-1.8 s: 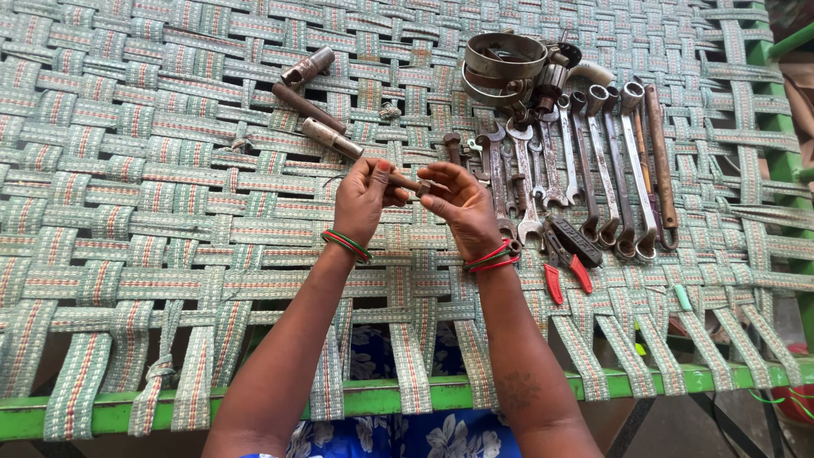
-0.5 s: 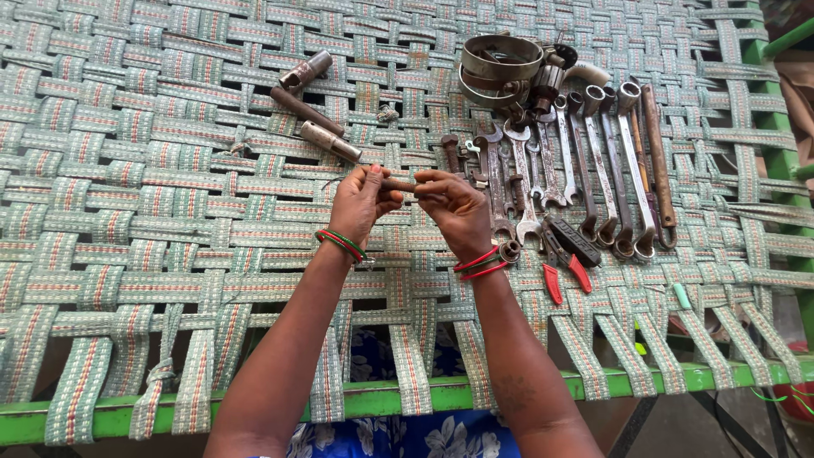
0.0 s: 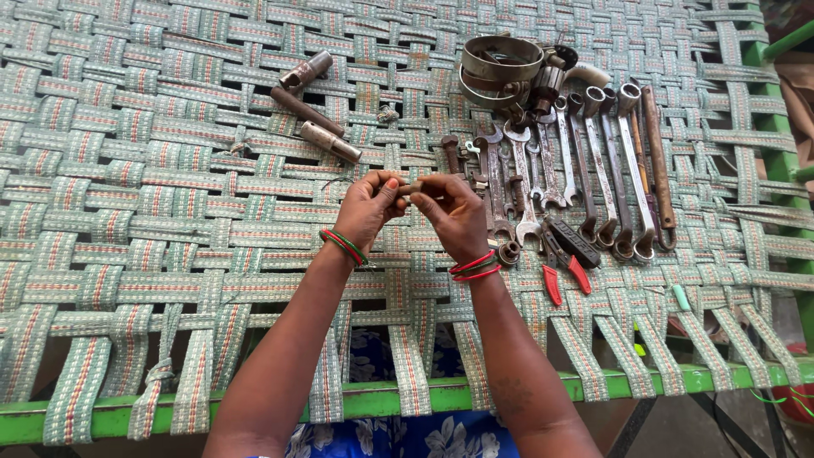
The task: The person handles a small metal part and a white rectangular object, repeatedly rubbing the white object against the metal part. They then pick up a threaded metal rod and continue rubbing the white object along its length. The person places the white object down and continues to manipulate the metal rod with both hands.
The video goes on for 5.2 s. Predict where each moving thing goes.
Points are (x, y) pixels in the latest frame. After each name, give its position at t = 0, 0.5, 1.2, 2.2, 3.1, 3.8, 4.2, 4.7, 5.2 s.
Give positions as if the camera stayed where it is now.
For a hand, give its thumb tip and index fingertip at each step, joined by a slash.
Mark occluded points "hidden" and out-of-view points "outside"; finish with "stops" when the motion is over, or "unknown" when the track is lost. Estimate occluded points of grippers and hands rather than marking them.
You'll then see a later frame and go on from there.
left hand: (393, 179)/(401, 181) (390, 178)/(399, 188) (393, 174)/(402, 195) (397, 173)/(390, 193) (400, 172)/(392, 190) (391, 170)/(387, 190) (392, 169)/(384, 192) (394, 171)/(388, 193) (393, 170)/(391, 193)
right hand: (415, 199)/(420, 178) (411, 202)/(417, 181) (418, 200)/(420, 173) (421, 194)/(420, 191) (420, 192)/(425, 168) (415, 204)/(426, 168) (411, 207)/(415, 188) (428, 180)/(423, 177) (410, 206)/(423, 172)

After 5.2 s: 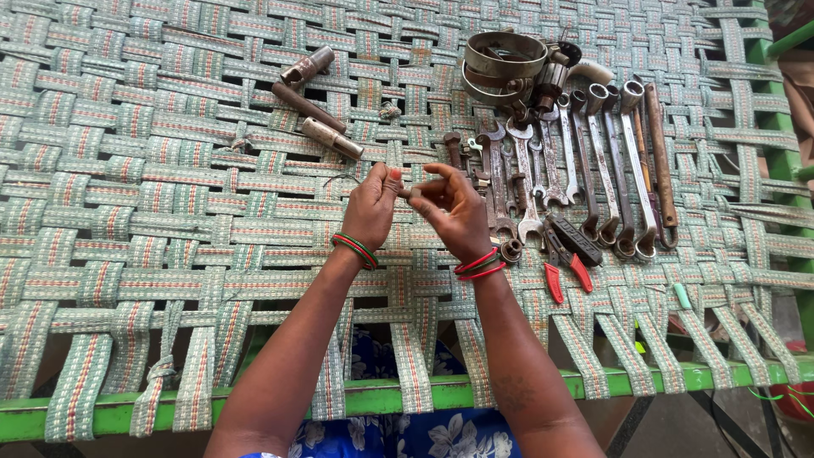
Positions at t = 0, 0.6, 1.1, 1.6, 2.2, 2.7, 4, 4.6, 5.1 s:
rusty threaded bolt: (403, 192) (405, 191) (418, 184) stops
rusty hex nut: (416, 193) (418, 193) (435, 186) stops
left hand: (398, 168)/(395, 190) (396, 172)/(402, 187) (417, 188)/(411, 185) (420, 192)/(420, 184) (419, 191)/(418, 185) (420, 190)/(418, 185) (420, 191)/(417, 184) (425, 201)/(422, 190) (420, 195)/(422, 183)
right hand: (414, 203)/(428, 170) (423, 193)/(430, 168) (448, 173)/(435, 173) (441, 190)/(441, 168) (472, 169)/(455, 159) (474, 164)/(446, 166) (442, 183)/(439, 168) (445, 173)/(439, 165) (440, 183)/(436, 170)

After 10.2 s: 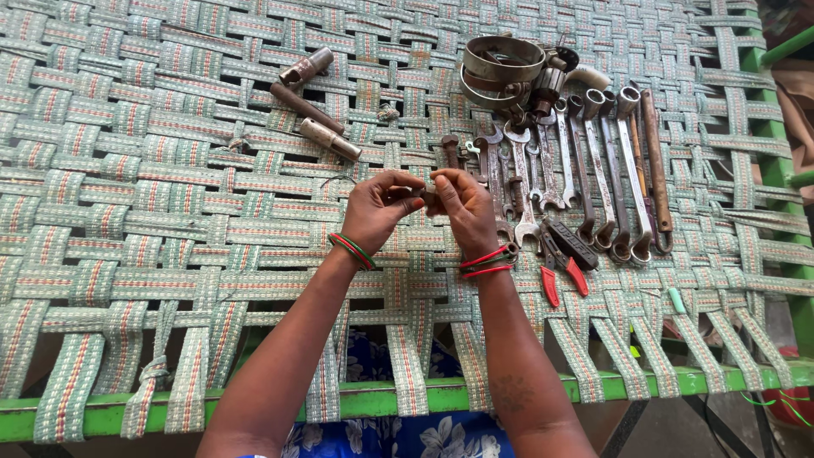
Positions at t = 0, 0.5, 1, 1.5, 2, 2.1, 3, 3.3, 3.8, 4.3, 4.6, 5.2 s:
right hand: (438, 180)/(430, 172) (435, 188)/(433, 175) (428, 189)/(424, 182) (440, 197)/(442, 174) (435, 185)/(425, 180) (428, 196)/(426, 180) (434, 187)/(426, 178) (438, 189)/(436, 173) (431, 189)/(427, 177) (438, 198)/(443, 170) (435, 198)/(434, 173) (426, 194)/(422, 180)

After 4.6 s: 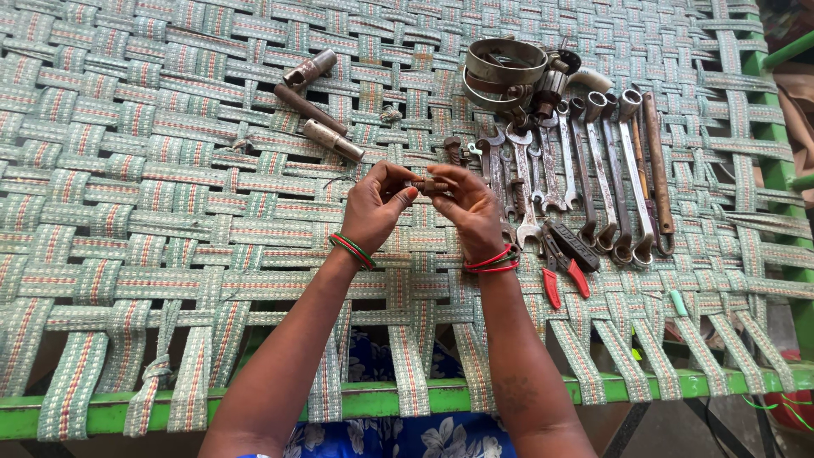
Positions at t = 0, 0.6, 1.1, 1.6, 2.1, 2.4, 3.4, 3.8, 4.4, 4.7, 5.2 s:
left hand: (415, 190)/(413, 182) (415, 188)/(413, 181) (414, 186)/(410, 180) (411, 185)/(409, 179) (409, 184)/(407, 179) (408, 183)/(406, 179) (404, 181)/(404, 177) stops

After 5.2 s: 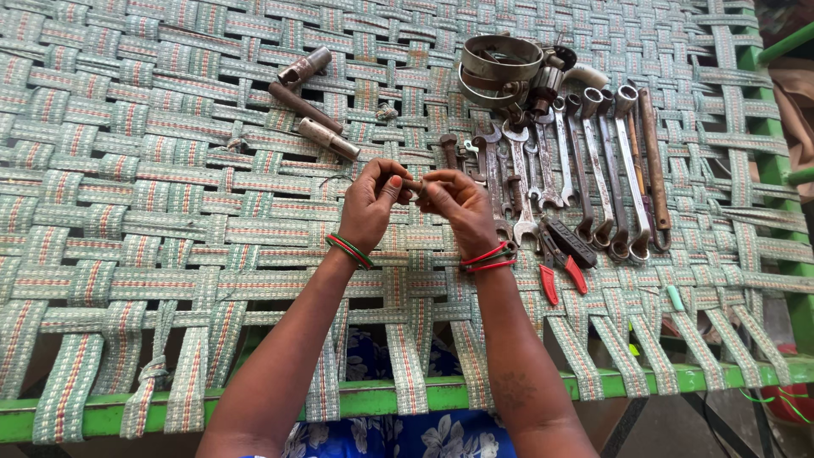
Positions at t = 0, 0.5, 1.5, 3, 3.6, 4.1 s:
left hand: (399, 177)/(405, 176) (397, 175)/(403, 177) (414, 189)/(400, 186) (407, 186)/(407, 184) (411, 189)/(407, 185) (413, 191)/(411, 187)
right hand: (430, 187)/(425, 176) (434, 200)/(440, 169) (424, 203)/(429, 174) (419, 203)/(422, 175) (419, 200)/(429, 164) (427, 188)/(431, 167)

